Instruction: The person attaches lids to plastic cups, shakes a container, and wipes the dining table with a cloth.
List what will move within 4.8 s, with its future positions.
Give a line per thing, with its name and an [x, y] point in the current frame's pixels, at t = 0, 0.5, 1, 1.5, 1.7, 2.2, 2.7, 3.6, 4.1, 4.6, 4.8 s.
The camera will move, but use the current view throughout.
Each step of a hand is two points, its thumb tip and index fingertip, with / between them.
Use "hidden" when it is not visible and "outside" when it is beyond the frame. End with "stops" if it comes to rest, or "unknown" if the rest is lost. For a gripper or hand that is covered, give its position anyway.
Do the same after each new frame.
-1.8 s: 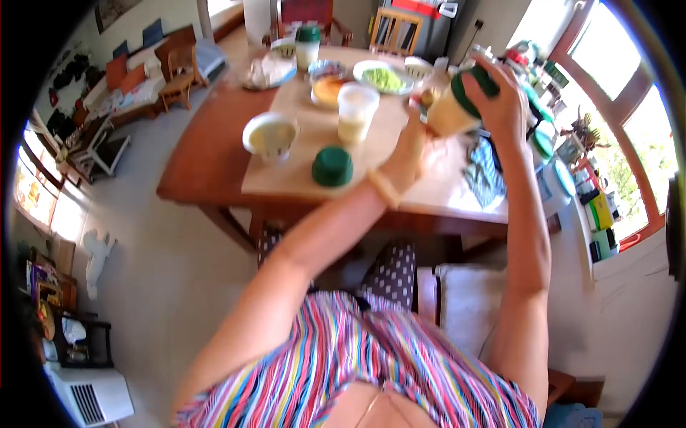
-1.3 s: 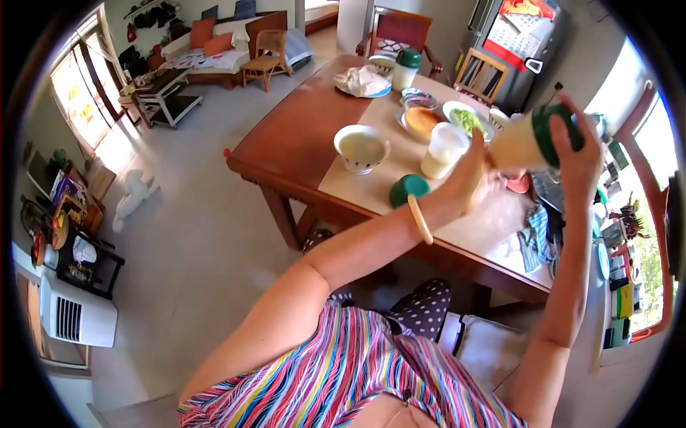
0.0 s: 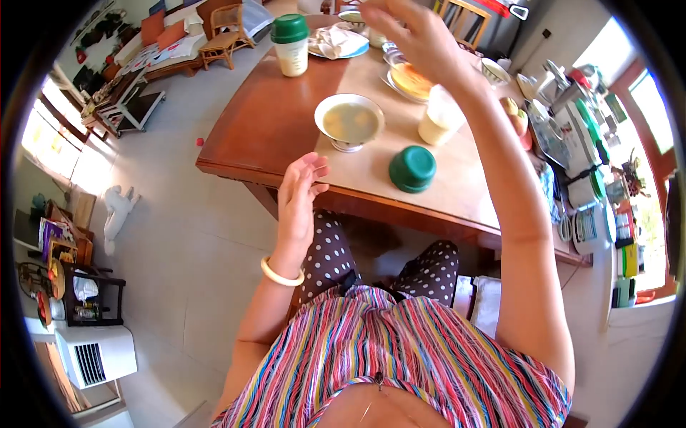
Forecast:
translucent plastic shaker cup: [441, 118] [441, 118] [445, 111] [448, 112] [448, 112] [446, 113] [450, 121] [470, 143] [490, 121] [509, 131] [491, 133]
green screw-on lid: [413, 169] [455, 133] [452, 89] [454, 93] [455, 92] [454, 94] [463, 97] [491, 121] [515, 101] [538, 110] [517, 112]
left hand: [308, 170]/[315, 155] [416, 167]/[409, 147] [459, 135]/[434, 95] [452, 134]/[434, 103] [453, 135]/[433, 104] [454, 135]/[435, 102] [456, 126]/[430, 102] [431, 122]/[455, 126] [438, 97]/[465, 107] [477, 118]/[475, 125] [438, 117]/[470, 135]
right hand: [366, 17]/[365, 11] [450, 148]/[470, 112] [452, 95]/[444, 63] [445, 96]/[456, 70] [449, 94]/[449, 64] [449, 102]/[439, 64] [457, 96]/[468, 76] [494, 117]/[506, 98] [512, 106]/[530, 73] [540, 108]/[553, 76] [516, 108]/[530, 78]

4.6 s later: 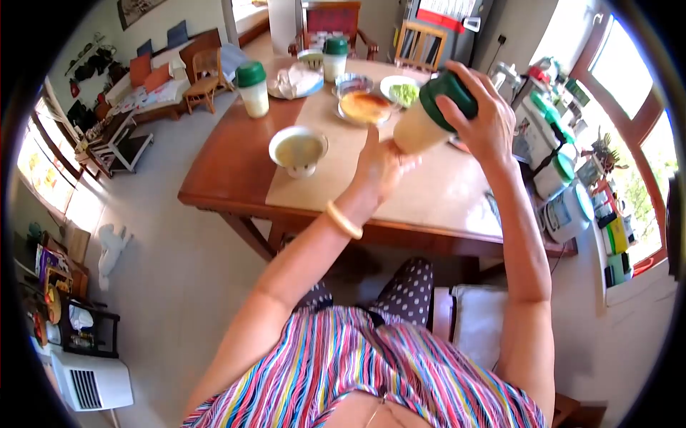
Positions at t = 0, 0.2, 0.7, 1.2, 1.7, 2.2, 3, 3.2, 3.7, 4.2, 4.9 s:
translucent plastic shaker cup: [423, 126] [416, 135] [420, 163] [487, 82] [473, 95] stops
green screw-on lid: [448, 100] [437, 110] [446, 143] [504, 68] [479, 79] stops
white patterned soup bowl: [298, 150] [298, 150] [298, 150] [298, 150] [298, 150] [298, 150] [300, 150] [306, 147] [374, 133] [382, 139] [382, 139]
left hand: [401, 125]/[410, 134] [373, 133]/[410, 145] [387, 162]/[380, 157] [384, 197]/[381, 170] [385, 199]/[386, 178] [386, 200]/[387, 178] [272, 145]/[280, 157] [279, 144]/[286, 157] [347, 125]/[354, 138] [348, 98]/[351, 111] [304, 135]/[299, 125]
right hand: [440, 95]/[450, 63] [426, 104]/[438, 74] [443, 144]/[453, 117] [496, 59]/[510, 53] [470, 70]/[484, 68] [499, 52]/[503, 44] [340, 141]/[336, 156] [336, 144]/[331, 160] [406, 134]/[397, 144] [434, 148]/[427, 151] [490, 194]/[494, 180]

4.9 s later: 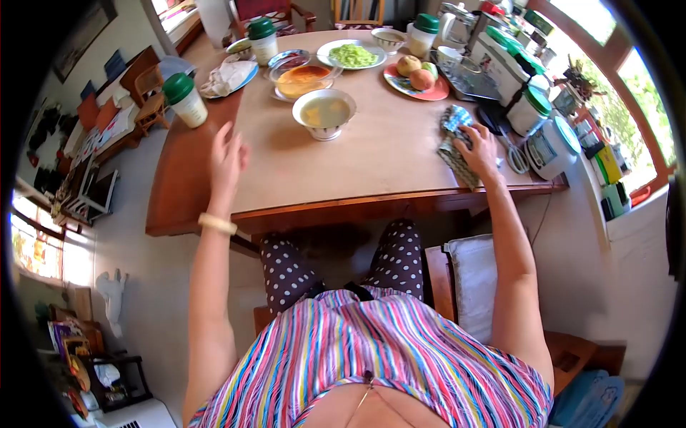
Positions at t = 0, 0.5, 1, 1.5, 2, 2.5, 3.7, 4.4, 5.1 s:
shaker bottle with green lid: [185, 101] [185, 101] [185, 101] [185, 101] [181, 99] [128, 116] [195, 99] stops
blue checked wiping cloth: [458, 143] [379, 100] [423, 120] [296, 166] [241, 107] [179, 125] [501, 151] [487, 146] [487, 146]
scissors with light blue handles: [514, 155] [514, 155] [514, 155] [514, 155] [514, 155] [514, 155] [514, 155] [508, 150] [516, 196]
left hand: [238, 135]/[233, 125] [233, 180]/[229, 166] [230, 182]/[230, 173] [189, 136]/[165, 132] [193, 104]/[178, 101] [141, 119]/[133, 117] [172, 182]/[155, 183] [193, 323]/[188, 318] [160, 332]/[161, 329]
right hand: [460, 142]/[461, 126] [367, 101]/[370, 83] [423, 131]/[417, 114] [292, 195]/[286, 165] [233, 121]/[231, 104] [172, 142]/[167, 132] [515, 157]/[508, 148] [511, 161]/[513, 155] [515, 186]/[533, 191]

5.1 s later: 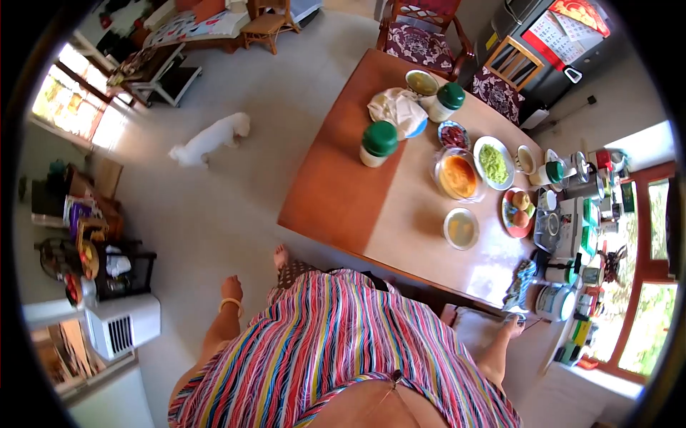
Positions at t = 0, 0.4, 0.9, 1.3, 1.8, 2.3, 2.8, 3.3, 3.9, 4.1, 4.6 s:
scissors with light blue handles: [513, 318] [361, 256] [303, 178] [304, 153] [329, 83] [392, 44] [432, 50] [468, 87] hidden hidden hidden
blue plate covered with white cloth: [399, 112] [399, 112] [399, 112] [401, 121] [411, 148] stops
wooden table drawer: hidden hidden hidden hidden hidden hidden [446, 112] [461, 100] [461, 100] hidden hidden
left hand: [235, 283]/[236, 281] [208, 191]/[206, 181] [309, 108]/[313, 109] [380, 105]/[385, 105] [385, 47]/[387, 48] [429, 75]/[422, 78] [442, 102]/[435, 107] [447, 78]/[443, 85] [452, 87]/[444, 99] [452, 83]/[448, 91] [427, 45]/[438, 47]
right hand: [517, 314]/[524, 321] [363, 265]/[375, 247] [301, 191]/[314, 177] [296, 163]/[315, 156] [325, 89]/[344, 87] [382, 47]/[399, 50] [425, 50]/[438, 58] [464, 87]/[469, 95] [429, 37]/[435, 41] [398, 43]/[402, 48] [380, 123]/[393, 154]

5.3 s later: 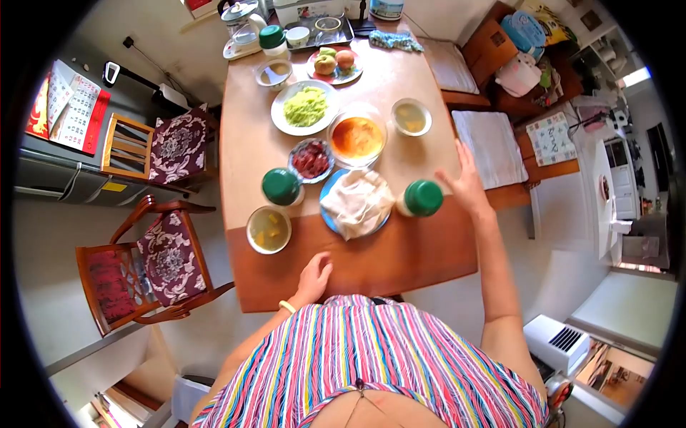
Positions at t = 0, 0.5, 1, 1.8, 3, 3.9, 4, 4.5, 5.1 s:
blue checked wiping cloth: [394, 42] [394, 42] [405, 51] [415, 257] [358, 199] [282, 265] [265, 267] [374, 263] [492, 268]
blue plate covered with white cloth: [357, 202] [357, 202] [357, 202] [350, 217] [298, 292] [280, 322] [271, 330] [321, 291] [350, 231]
left hand: [330, 266]/[328, 257] [344, 257]/[341, 262] [344, 253]/[342, 259] [337, 240]/[339, 239] [291, 322]/[292, 318] [278, 350]/[279, 343] [270, 356]/[271, 351] [300, 316]/[301, 308] [336, 259]/[337, 254]
right hand: [434, 175]/[459, 141] [405, 43]/[398, 36] [411, 68]/[406, 62] [395, 287]/[396, 279] [346, 201]/[358, 184] [284, 296]/[270, 281] [263, 300]/[248, 283] [369, 288]/[367, 271] [500, 257]/[502, 250]

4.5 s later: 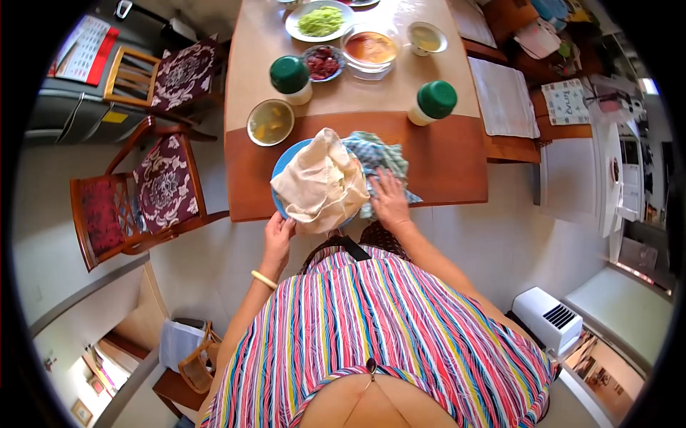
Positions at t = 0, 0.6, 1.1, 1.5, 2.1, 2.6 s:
blue checked wiping cloth: [379, 166] [505, 193] [520, 167] [529, 121] outside outside
blue plate covered with white cloth: [318, 183] [355, 132] [352, 127] stops
left hand: [292, 217]/[294, 209] [338, 162]/[340, 159] [509, 182]/[503, 161] [510, 127]/[507, 121] [473, 117]/[467, 97] [472, 117]/[466, 98]
right hand: [371, 199]/[371, 177] [512, 186]/[514, 180] [527, 173]/[524, 164] [520, 129]/[521, 121] outside [503, 127]/[500, 115]

